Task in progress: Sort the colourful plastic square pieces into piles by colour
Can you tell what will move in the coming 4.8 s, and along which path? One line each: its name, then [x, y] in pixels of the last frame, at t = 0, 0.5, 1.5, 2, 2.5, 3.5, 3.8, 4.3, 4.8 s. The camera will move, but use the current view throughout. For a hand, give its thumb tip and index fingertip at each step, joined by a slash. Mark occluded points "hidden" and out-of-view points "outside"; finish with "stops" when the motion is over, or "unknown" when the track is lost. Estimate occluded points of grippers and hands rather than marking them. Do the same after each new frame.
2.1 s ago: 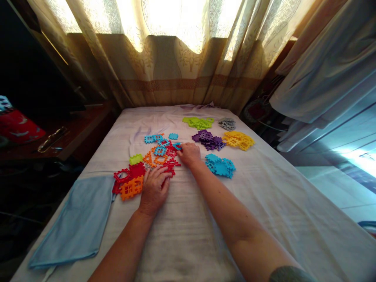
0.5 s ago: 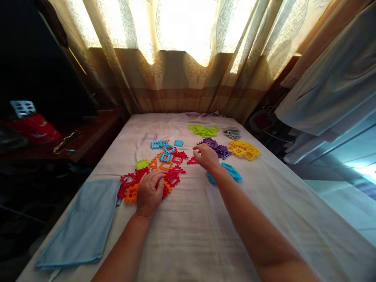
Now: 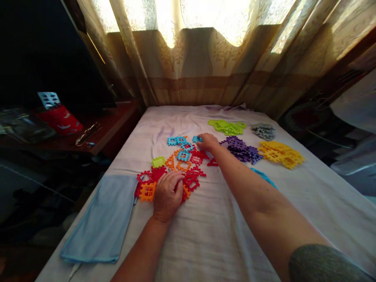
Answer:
small solid blue square: [197, 139] [231, 153] hidden hidden hidden hidden hidden hidden hidden
blue triangular piece: [187, 147] [187, 147] [187, 147] [186, 148] [199, 144] [266, 170] hidden hidden hidden
blue square with cutout: [183, 156] [183, 156] [183, 156] [183, 156] [183, 156] [183, 156] [183, 156] [183, 156] [187, 163]
right hand: [197, 144]/[197, 138] [231, 158]/[229, 149] [202, 155]/[201, 152] [190, 145]/[193, 146] [203, 144]/[204, 146] [268, 168]/[266, 169] [268, 172]/[264, 173] [213, 167]/[209, 165] [190, 165]/[189, 163]

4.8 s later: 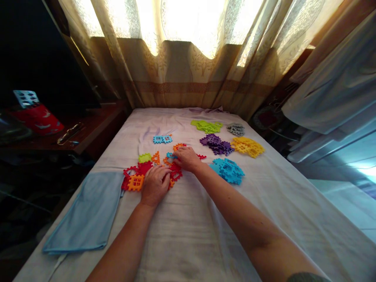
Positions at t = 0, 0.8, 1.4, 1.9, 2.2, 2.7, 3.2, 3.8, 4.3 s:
blue square with cutout: [167, 139] [167, 139] [167, 139] [165, 140] [166, 140] [222, 148] hidden hidden hidden
right hand: [175, 160]/[174, 158] [235, 161]/[231, 162] [195, 151]/[193, 151] [165, 143]/[164, 135] [166, 144]/[165, 137] [216, 151]/[218, 144] [238, 155]/[236, 155] [164, 142]/[161, 136] [163, 144]/[162, 137]

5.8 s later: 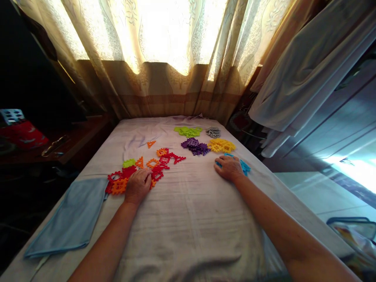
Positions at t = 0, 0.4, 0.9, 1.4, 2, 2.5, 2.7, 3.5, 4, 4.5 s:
pile of blue pieces: [236, 164] [239, 165] stops
heap of red and orange pieces: [143, 170] [143, 170] [143, 170] [143, 172] [147, 161] [149, 162] [147, 162] stops
small grey piece: hidden hidden hidden hidden hidden hidden [152, 161] [153, 154] [210, 132] hidden
left hand: [149, 175]/[152, 174] [150, 175]/[152, 173] [150, 176]/[153, 173] [139, 189]/[128, 176] [148, 173]/[139, 160] [148, 173]/[149, 168] [144, 171]/[143, 172] [138, 171]/[138, 168] [139, 171]/[138, 168] [142, 170]/[140, 166]
right hand: [215, 165]/[215, 162] [216, 164]/[217, 161] [219, 164]/[222, 161] [188, 174]/[190, 162] [169, 166]/[170, 158] [165, 167]/[162, 162] [164, 167]/[160, 162] [159, 154]/[158, 154] [211, 132]/[210, 133] [192, 140]/[190, 140]

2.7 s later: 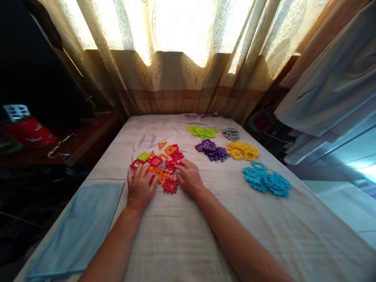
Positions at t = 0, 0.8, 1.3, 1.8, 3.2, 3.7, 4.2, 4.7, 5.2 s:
small grey piece: [164, 165] [166, 157] [229, 133] hidden hidden hidden hidden hidden hidden
red square with cutout: [170, 186] [170, 186] [170, 186] [170, 186] [169, 184] [210, 175] [213, 177] stops
red plastic piece: hidden hidden hidden hidden hidden hidden hidden [176, 170] [199, 179]
left hand: [155, 177]/[154, 177] [149, 176]/[149, 172] [150, 176]/[149, 172] [153, 176]/[151, 170] [172, 192]/[166, 179] [212, 183]/[202, 174] [198, 177]/[193, 168] [180, 173]/[178, 168] [203, 181]/[202, 177]
right hand: [177, 173]/[173, 167] [172, 158]/[170, 158] [230, 134]/[228, 135] [209, 143]/[206, 142] [232, 167]/[229, 170] [233, 164]/[229, 168] [231, 164]/[227, 167] stops

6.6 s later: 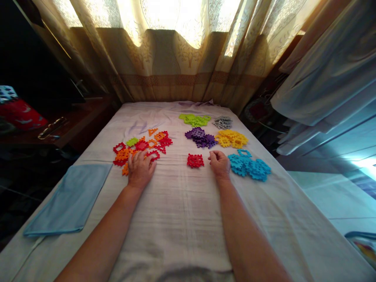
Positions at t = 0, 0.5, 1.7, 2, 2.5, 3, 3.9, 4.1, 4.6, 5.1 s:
red open square frame: [153, 155] [186, 152] [193, 152] stops
small solid red square: [142, 145] [142, 145] [142, 145] [142, 144] [172, 143] [201, 156] hidden hidden hidden hidden
red window square: hidden hidden hidden hidden [121, 160] [121, 160] [121, 160] [121, 160] [125, 158] [154, 153]
left hand: [154, 162]/[154, 159] [182, 158]/[184, 156] [149, 152]/[149, 149] [143, 148]/[141, 150] [170, 149]/[170, 151] [201, 158]/[200, 159] [145, 161]/[142, 155] [154, 164]/[153, 157] [128, 160]/[122, 156] [155, 157]/[151, 149]

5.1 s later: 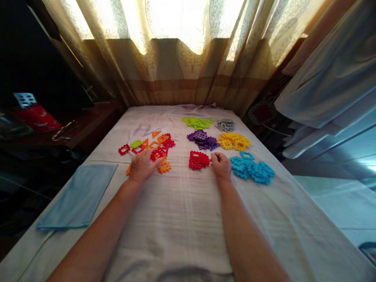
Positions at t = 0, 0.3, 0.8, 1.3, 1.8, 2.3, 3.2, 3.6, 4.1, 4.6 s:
red window square: [156, 155] [185, 158] [186, 160] [186, 160] [186, 160] hidden hidden hidden hidden hidden
red square with arched opening: [125, 150] [125, 150] [125, 150] [125, 149] [127, 147] [188, 155] hidden hidden hidden hidden
small red piece: hidden hidden hidden hidden hidden hidden [137, 152] [136, 153] [135, 152] [163, 152]
left hand: [158, 159]/[154, 151] [187, 162]/[183, 155] [175, 161]/[176, 157] [126, 154]/[125, 150] [130, 153]/[130, 151] [189, 161]/[190, 158] [135, 153]/[138, 152] [136, 155]/[136, 154] [133, 155]/[133, 157] [163, 155]/[163, 156]

